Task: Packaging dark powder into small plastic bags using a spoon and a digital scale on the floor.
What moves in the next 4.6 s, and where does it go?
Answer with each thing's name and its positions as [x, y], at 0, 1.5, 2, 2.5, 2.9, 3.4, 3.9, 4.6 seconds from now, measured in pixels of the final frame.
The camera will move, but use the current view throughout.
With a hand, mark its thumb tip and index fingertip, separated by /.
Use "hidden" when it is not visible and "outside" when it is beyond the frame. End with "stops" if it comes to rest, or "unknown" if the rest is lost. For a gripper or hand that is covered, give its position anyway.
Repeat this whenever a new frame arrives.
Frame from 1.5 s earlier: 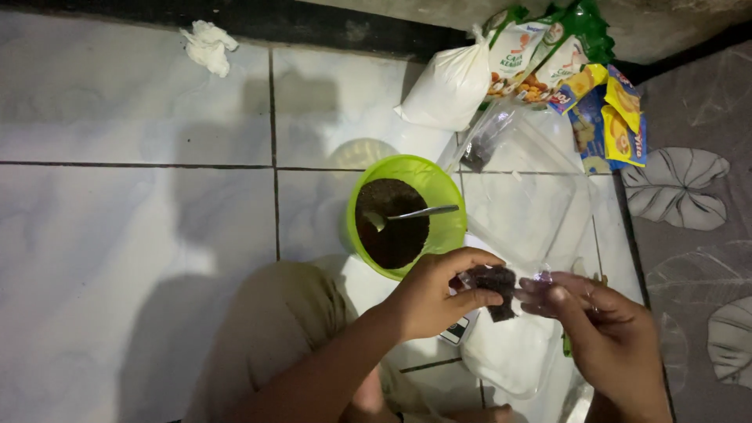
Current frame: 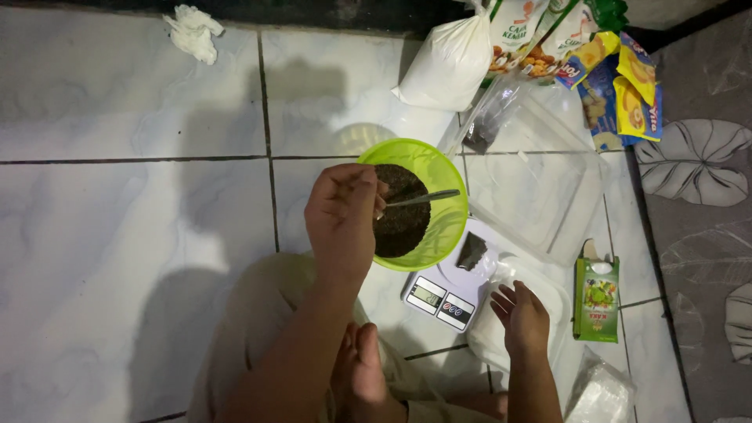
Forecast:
small plastic bag of dark powder: [475, 253] [478, 253] [511, 281] [463, 233] [456, 233] [452, 232] [449, 230] [446, 232]
left hand: [369, 177]/[371, 174] [427, 209]/[427, 202] [519, 300]/[511, 268] [482, 254]/[483, 251] [473, 249]/[477, 252] stops
right hand: [518, 286]/[514, 284] [508, 267]/[516, 263] [548, 250]/[553, 240] [468, 208]/[446, 201] [464, 205]/[445, 191] [465, 207]/[445, 195] [462, 203]/[446, 194] [459, 203]/[443, 197]

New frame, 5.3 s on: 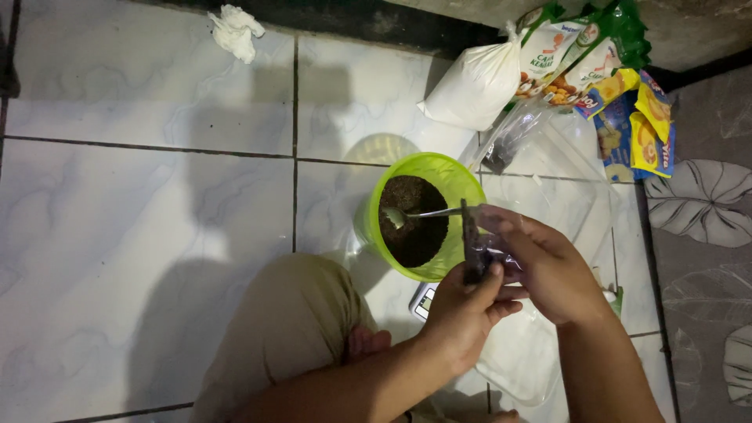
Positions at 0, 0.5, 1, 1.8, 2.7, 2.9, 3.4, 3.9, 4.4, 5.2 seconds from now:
small plastic bag of dark powder: [478, 247] [522, 280] [505, 274] [505, 274] [505, 274] [505, 274] [505, 274] [497, 270] [590, 213] [546, 125]
left hand: [497, 262]/[502, 263] [522, 292]/[519, 266] [484, 237]/[482, 217] [389, 173]/[398, 169] [388, 172]/[396, 171] [389, 171]/[398, 169] [386, 171]/[395, 169] [386, 172]/[396, 170] [367, 165]/[373, 166] [340, 162]/[343, 164]
right hand: [500, 225]/[476, 217] [588, 305]/[569, 263] [555, 285]/[546, 283] [529, 291]/[528, 295] [527, 294]/[525, 294] [526, 294]/[525, 295] [524, 295]/[522, 295] [509, 290]/[516, 287] [551, 238]/[554, 239] [518, 158]/[519, 156]

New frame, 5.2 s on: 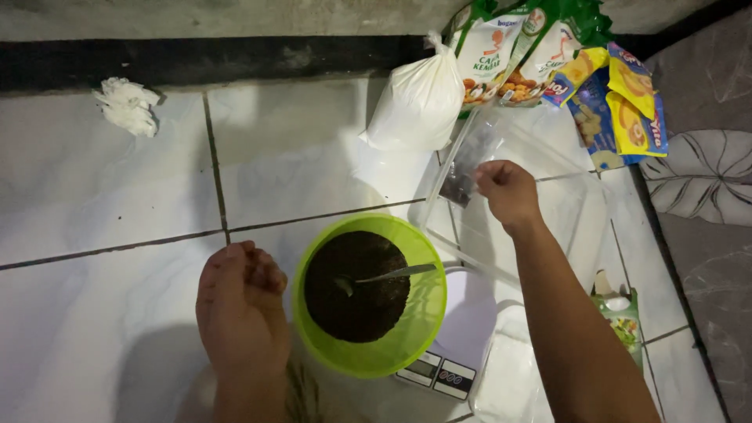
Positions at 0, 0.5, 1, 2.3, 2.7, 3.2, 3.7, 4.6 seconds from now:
small plastic bag of dark powder: [459, 183] [451, 196] [460, 188] [503, 219] stops
small clear plastic bag: hidden hidden hidden hidden hidden hidden [516, 346] outside
white plastic tray: [517, 370] [517, 370] [517, 370] [536, 375] [550, 390] [554, 404] stops
left hand: [236, 254]/[239, 257] [241, 256]/[244, 256] [246, 249]/[252, 251] outside outside outside outside outside
right hand: [477, 176]/[478, 174] [455, 220]/[440, 207] [457, 220]/[442, 210] [546, 378]/[568, 366] [555, 394]/[575, 381] [523, 343]/[538, 315] [529, 344]/[533, 314] outside

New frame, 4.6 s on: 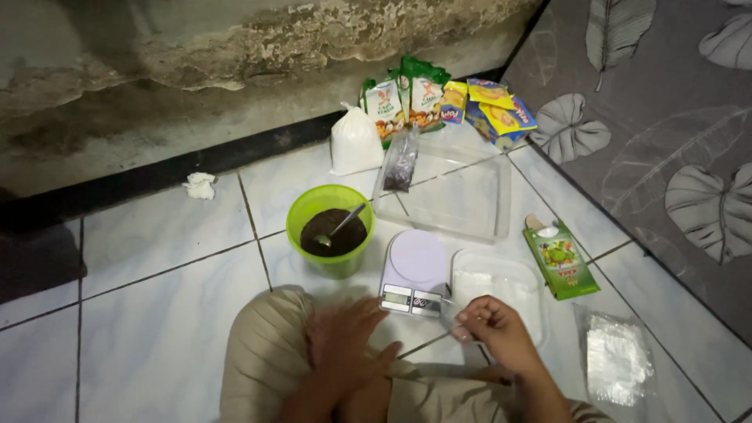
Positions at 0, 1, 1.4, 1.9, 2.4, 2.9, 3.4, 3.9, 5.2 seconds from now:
small clear plastic bag: [452, 315] [407, 327] [412, 326] [408, 326] [412, 329] [416, 332] [419, 332] [421, 330] [310, 215]
left hand: [393, 340]/[382, 311] [414, 328]/[406, 326] [416, 322]/[410, 320] [416, 327]/[407, 322] [419, 330]/[408, 328] [408, 331]/[408, 334] [412, 332]/[408, 337] [416, 334]/[415, 334] [300, 226]/[302, 194]
right hand: [462, 316]/[466, 315] [410, 333]/[407, 317] [419, 328]/[413, 312] [406, 343]/[408, 314] [417, 334]/[414, 313] [424, 330]/[421, 330] [425, 327]/[423, 323] [429, 327]/[425, 321] [323, 215]/[319, 204]

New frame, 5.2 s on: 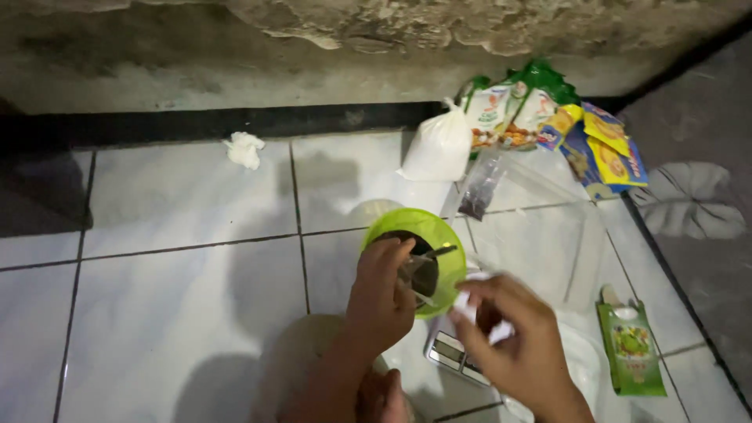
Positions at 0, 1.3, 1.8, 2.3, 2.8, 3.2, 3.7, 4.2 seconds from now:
small clear plastic bag: [417, 276] [387, 266] [382, 263] [389, 267] [415, 270] [423, 268] [436, 263] [429, 261]
metal spoon: [436, 253] hidden hidden [421, 268] [474, 262] [473, 262] [464, 255] [471, 240]
left hand: [399, 284]/[414, 245] [376, 270]/[377, 238] [370, 267]/[372, 231] [373, 272]/[377, 231] [387, 272]/[406, 231] [400, 269]/[418, 236] [418, 288]/[434, 231] [420, 273]/[433, 221]
right hand: [456, 305]/[453, 285] [433, 272]/[430, 274] [411, 271]/[415, 275] [419, 278]/[420, 275] [488, 272]/[475, 264] [498, 268]/[483, 271] [475, 258]/[473, 262] [518, 246]/[516, 268]

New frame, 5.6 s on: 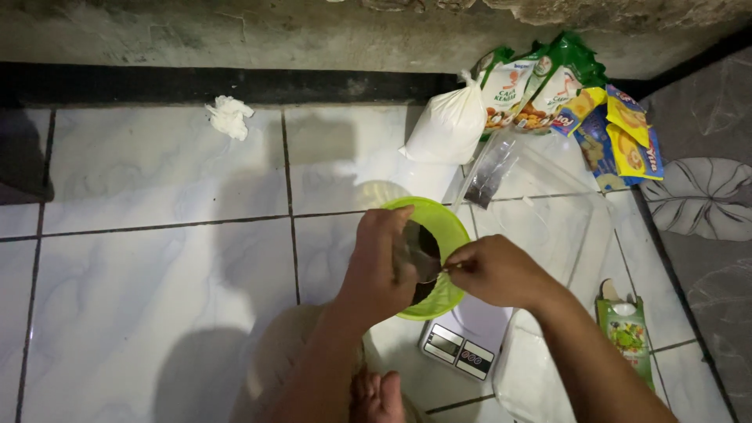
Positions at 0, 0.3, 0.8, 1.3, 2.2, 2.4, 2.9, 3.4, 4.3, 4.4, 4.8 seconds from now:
small clear plastic bag: [415, 255] [429, 260] [429, 261] [430, 261] [404, 246] [400, 243] [430, 256] [436, 269] [444, 269] [442, 271] [435, 274]
metal spoon: [444, 270] [493, 257] [499, 257] [483, 253] [447, 242] [408, 247] [420, 245] [436, 243] stops
left hand: [399, 255]/[411, 209] [411, 268]/[433, 219] [410, 275]/[430, 221] [408, 268]/[432, 222] [402, 250]/[404, 197] [396, 253]/[398, 201] [442, 272]/[411, 210] [420, 243]/[426, 218] [432, 262]/[431, 242] [431, 261]/[433, 248] [430, 252]/[429, 251]
right hand: [448, 272]/[446, 269] [510, 269]/[497, 261] [527, 266]/[509, 267] [505, 261]/[497, 266] [490, 249]/[491, 262] [437, 261]/[431, 258] [448, 278]/[431, 234] [476, 253]/[449, 242] [485, 269]/[471, 255] [484, 273]/[468, 259] [474, 275]/[467, 269]

